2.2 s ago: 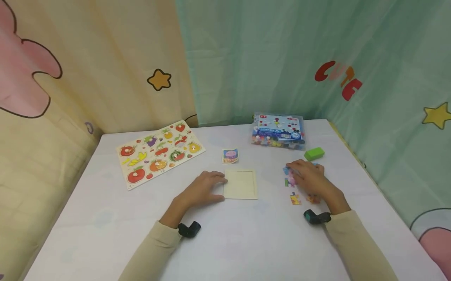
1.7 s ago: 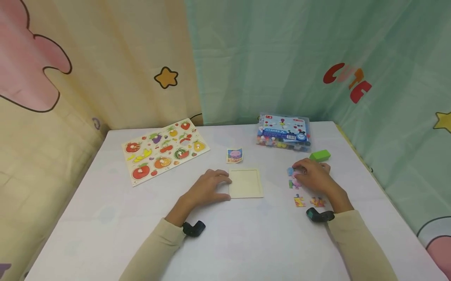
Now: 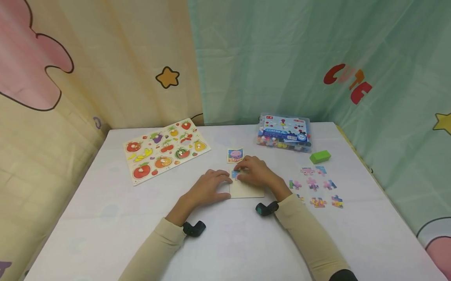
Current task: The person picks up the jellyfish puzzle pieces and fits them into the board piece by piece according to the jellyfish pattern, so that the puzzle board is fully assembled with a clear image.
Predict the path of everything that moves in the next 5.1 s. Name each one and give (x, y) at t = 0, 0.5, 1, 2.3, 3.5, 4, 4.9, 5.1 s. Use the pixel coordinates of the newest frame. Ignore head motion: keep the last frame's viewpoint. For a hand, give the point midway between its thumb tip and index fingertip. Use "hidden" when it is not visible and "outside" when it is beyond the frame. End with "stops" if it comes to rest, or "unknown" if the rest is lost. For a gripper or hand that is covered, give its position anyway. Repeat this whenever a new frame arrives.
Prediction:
pink jellyfish head puzzle piece: (307, 171) (307, 171) (307, 171) (283, 163) (242, 175) stops
right hand: (235, 175) (234, 175) (303, 170) (282, 164) (244, 175) (244, 175) (299, 178) (321, 177)

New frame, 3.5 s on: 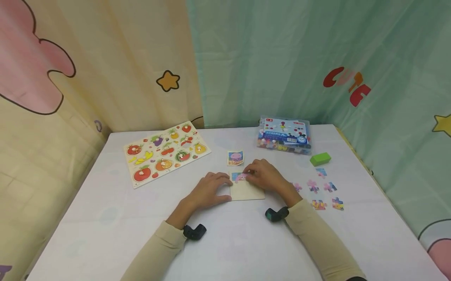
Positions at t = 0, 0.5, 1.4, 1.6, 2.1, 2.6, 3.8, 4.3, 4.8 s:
light blue corner puzzle piece: (321, 172) (321, 172) (321, 172) (321, 172) (321, 172) (323, 175) (302, 172) (257, 174) (254, 176)
right hand: (244, 177) (244, 177) (299, 180) (321, 179) (328, 180) (324, 179) (302, 174) (257, 177) (255, 179)

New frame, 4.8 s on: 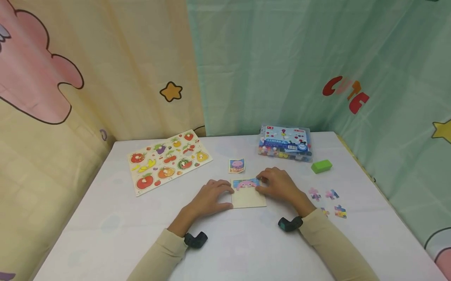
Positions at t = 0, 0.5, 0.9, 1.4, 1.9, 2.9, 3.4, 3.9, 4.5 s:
green and pink puzzle piece: (297, 195) (297, 195) (297, 195) (297, 195) (297, 195) (297, 195) (297, 194) (297, 193) (249, 187)
right hand: (256, 185) (255, 185) (255, 184) (255, 184) (255, 184) (302, 195) (300, 196) (300, 195) (253, 189)

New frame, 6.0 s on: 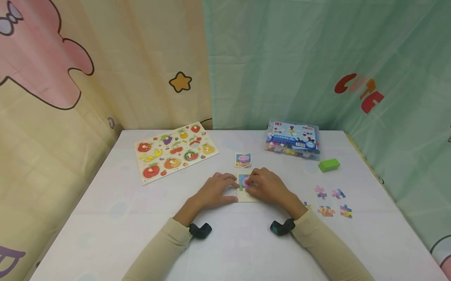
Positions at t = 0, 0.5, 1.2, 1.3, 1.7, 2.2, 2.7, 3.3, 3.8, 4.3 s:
right hand: (245, 187) (245, 187) (243, 187) (244, 187) (244, 187) (244, 187) (283, 182) (324, 194) stops

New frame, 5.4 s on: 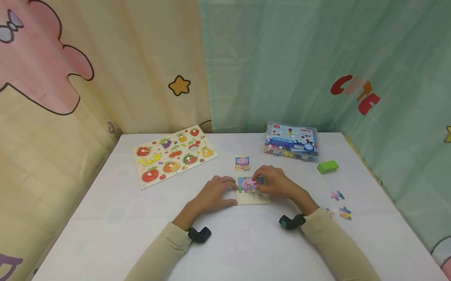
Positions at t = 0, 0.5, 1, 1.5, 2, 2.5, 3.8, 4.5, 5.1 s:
pink and dark blue puzzle piece: (338, 196) (338, 196) (338, 196) (338, 196) (338, 196) (338, 196) (337, 194) (323, 190) (264, 184)
right hand: (254, 186) (253, 189) (252, 187) (250, 189) (250, 189) (276, 186) (341, 196) (327, 190) (269, 185)

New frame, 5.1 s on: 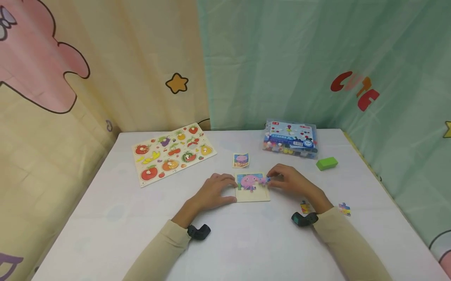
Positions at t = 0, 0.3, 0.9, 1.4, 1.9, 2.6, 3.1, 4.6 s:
right hand: (268, 183) (263, 185) (260, 187) (261, 188) (258, 187) (257, 187) (258, 187) (308, 211)

